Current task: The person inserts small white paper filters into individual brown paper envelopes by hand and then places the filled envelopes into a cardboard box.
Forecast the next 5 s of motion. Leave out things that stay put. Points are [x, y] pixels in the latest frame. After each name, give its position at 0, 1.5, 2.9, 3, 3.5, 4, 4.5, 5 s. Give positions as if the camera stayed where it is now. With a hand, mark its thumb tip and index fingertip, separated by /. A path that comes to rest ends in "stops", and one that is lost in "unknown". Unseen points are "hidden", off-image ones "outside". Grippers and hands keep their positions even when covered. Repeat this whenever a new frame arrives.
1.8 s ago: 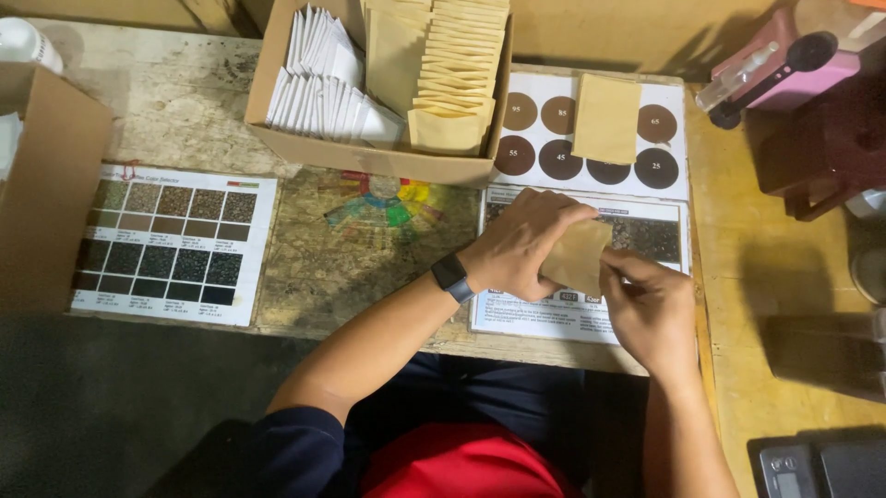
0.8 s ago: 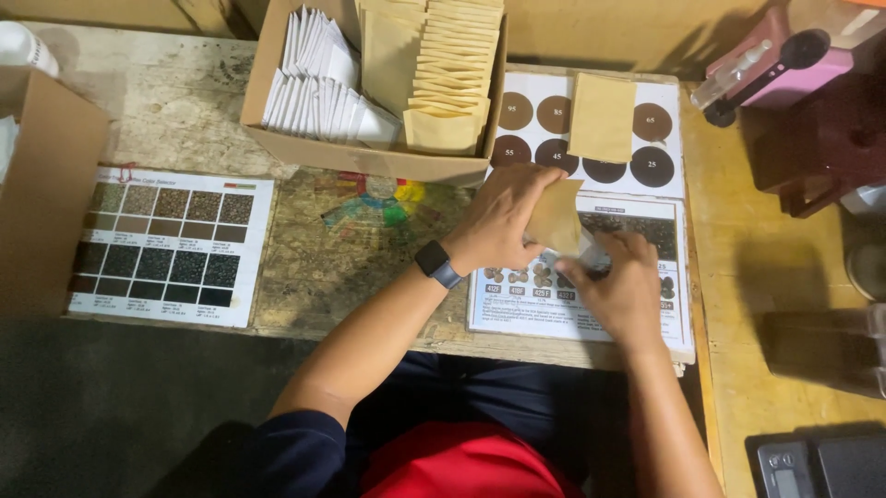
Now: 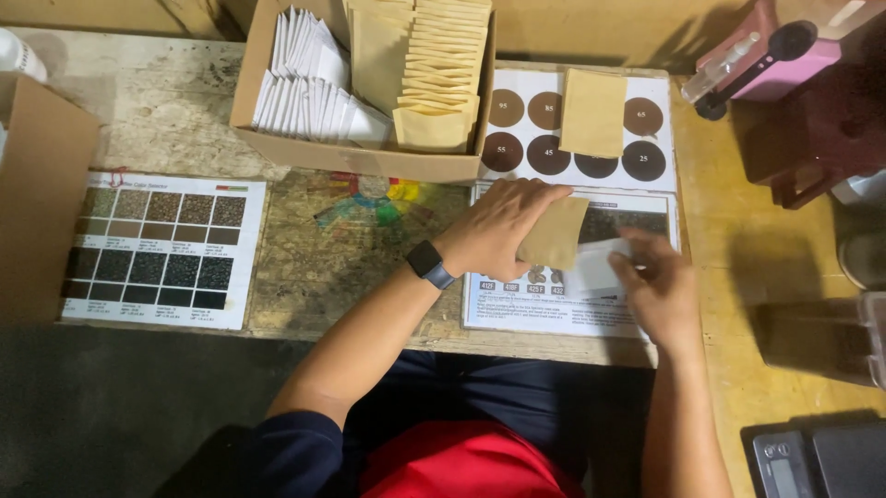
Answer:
brown paper envelope: [554, 231] [564, 255] [560, 243] [560, 243] [559, 244] [562, 274] stops
white paper filter: [598, 267] hidden [596, 273] [593, 274] [608, 277] [617, 298] [620, 288] [616, 274]
left hand: [521, 264]/[571, 194] [539, 280]/[598, 206] [534, 266]/[584, 213] [534, 267]/[584, 213] [533, 265]/[580, 214] [525, 285]/[591, 234] [538, 309]/[588, 243] [532, 300]/[593, 237]
right hand: [612, 255]/[620, 234] [580, 269]/[574, 260] [597, 301]/[600, 237] [602, 309]/[592, 247] [616, 285]/[617, 264] [612, 286]/[624, 276] [608, 288]/[618, 265] [600, 316]/[605, 263]

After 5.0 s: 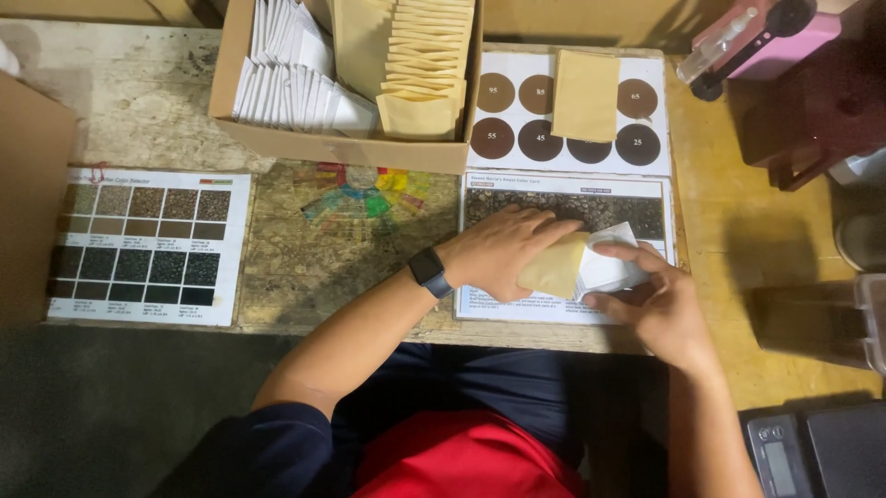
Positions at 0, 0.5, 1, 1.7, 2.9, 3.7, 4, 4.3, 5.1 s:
brown paper envelope: [551, 264] [550, 266] [549, 272] [549, 271] [547, 268] [545, 267] [540, 269] [539, 268] [551, 188]
white paper filter: [606, 261] [606, 260] [605, 258] [605, 264] [604, 276] [601, 280] [596, 286] [586, 284] [583, 251]
left hand: [522, 289]/[583, 224] [524, 290]/[584, 226] [518, 292]/[580, 239] [524, 296]/[580, 236] [516, 286]/[595, 228] [511, 285]/[593, 224] [511, 289]/[595, 229] [514, 292]/[599, 231] [553, 201]/[547, 190]
right hand: [591, 304]/[596, 251] [582, 290]/[596, 250] [587, 292]/[585, 269] [575, 290]/[585, 268] [568, 286]/[580, 284] [580, 268]/[577, 267] [564, 272]/[569, 282] [571, 278]/[570, 281] [558, 248]/[610, 241]

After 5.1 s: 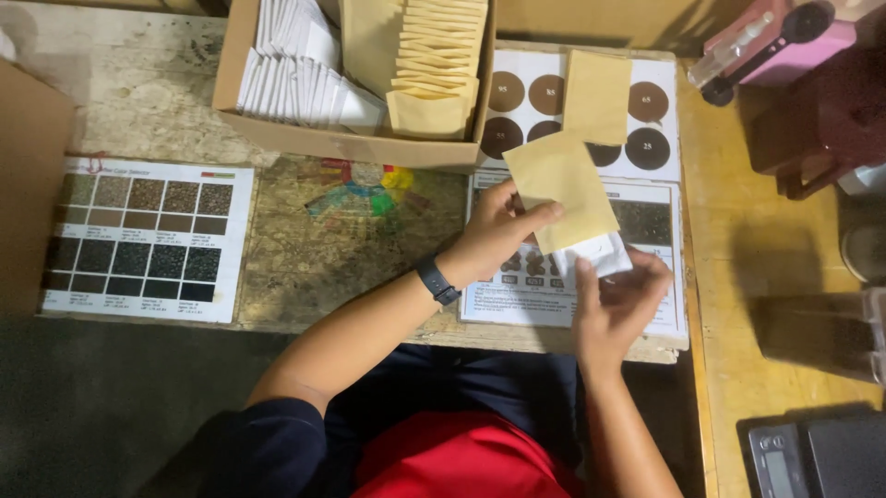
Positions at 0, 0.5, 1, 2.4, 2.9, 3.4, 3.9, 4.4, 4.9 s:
brown paper envelope: [561, 191] [559, 194] [538, 206] [528, 217] [551, 204] [539, 221] [553, 219] [567, 218] [522, 198]
white paper filter: [592, 256] [581, 261] [537, 277] [543, 282] [592, 271] [605, 281] [611, 282] [662, 266] [609, 266]
left hand: [563, 204]/[556, 193] [562, 209]/[560, 208] [554, 189]/[574, 203] [535, 205]/[552, 215] [559, 192]/[520, 165] [574, 259]/[577, 256] [574, 259]/[578, 265] [571, 238]/[571, 235] [577, 247]/[583, 244]
right hand: [567, 252]/[620, 247] [591, 271]/[578, 243] [546, 282]/[536, 260] [540, 267]/[538, 262] [583, 263]/[575, 252] [595, 274]/[588, 262] [594, 272]/[588, 264] [662, 262]/[662, 258] [592, 260]/[594, 253]

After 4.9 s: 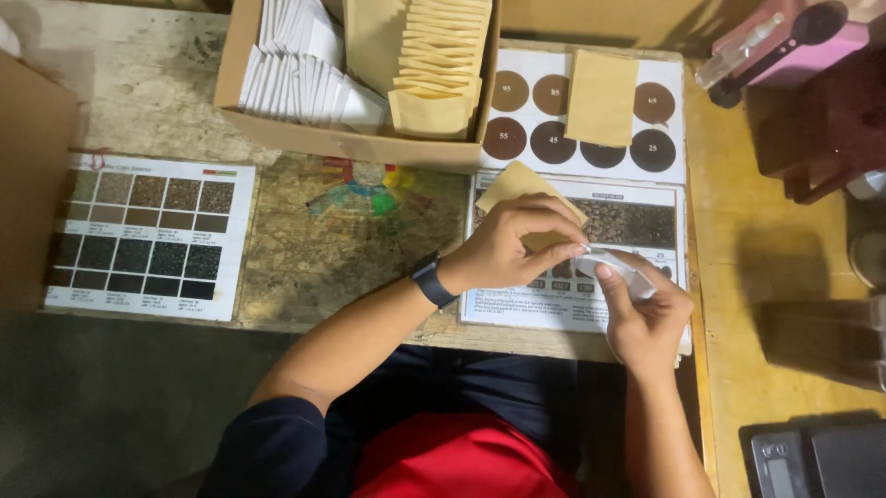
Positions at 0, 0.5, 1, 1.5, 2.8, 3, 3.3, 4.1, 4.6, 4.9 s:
brown paper envelope: [527, 201] [515, 190] [541, 213] [576, 208] [556, 270] [556, 263] [557, 255] [560, 257] [566, 250] [562, 250]
white paper filter: [615, 271] [630, 268] [616, 266] hidden [617, 249] stops
left hand: [582, 251]/[589, 248] [571, 234]/[581, 219] [524, 242]/[557, 218] [570, 247]/[586, 242] [539, 294]/[618, 231] [537, 289]/[612, 219] [533, 276]/[605, 207] [531, 274]/[613, 213] [523, 264]/[601, 212] [523, 267]/[597, 216]
right hand: [598, 264]/[599, 257] [617, 254]/[628, 245] [616, 258]/[660, 229] [611, 228]/[600, 236] [581, 280]/[582, 279] [586, 273]/[589, 273] [583, 271]/[594, 259] [580, 277]/[559, 283] [552, 272]/[547, 273] [557, 271]/[544, 278]

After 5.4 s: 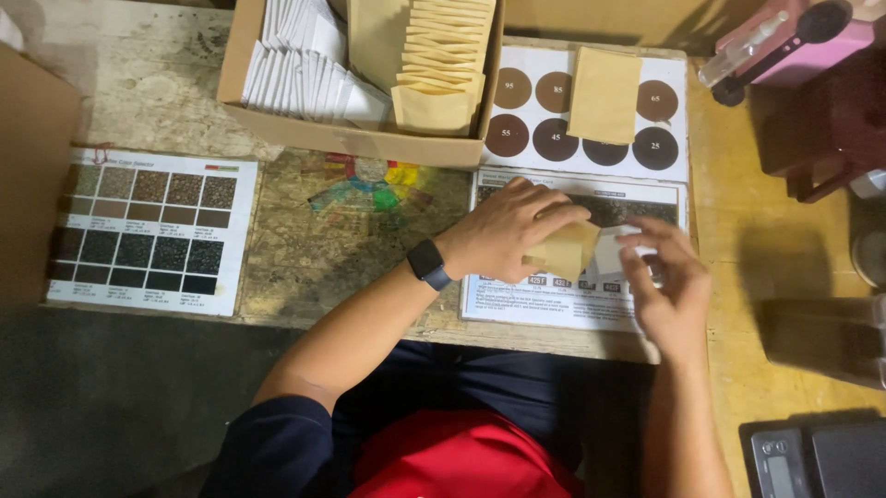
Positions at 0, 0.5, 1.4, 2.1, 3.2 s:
brown paper envelope: [558, 248] [553, 242] [552, 269] [548, 263] [544, 268]
white paper filter: [616, 252] [613, 264] [607, 298] [601, 280] [603, 275]
left hand: [536, 263]/[592, 217] [536, 260]/[578, 208] [531, 288]/[584, 243] [547, 293]/[575, 240] [543, 302]/[576, 264]
right hand: [624, 253]/[618, 237] [610, 292]/[612, 225] [605, 286]/[598, 268] [583, 325]/[585, 275] [588, 309]/[575, 286]

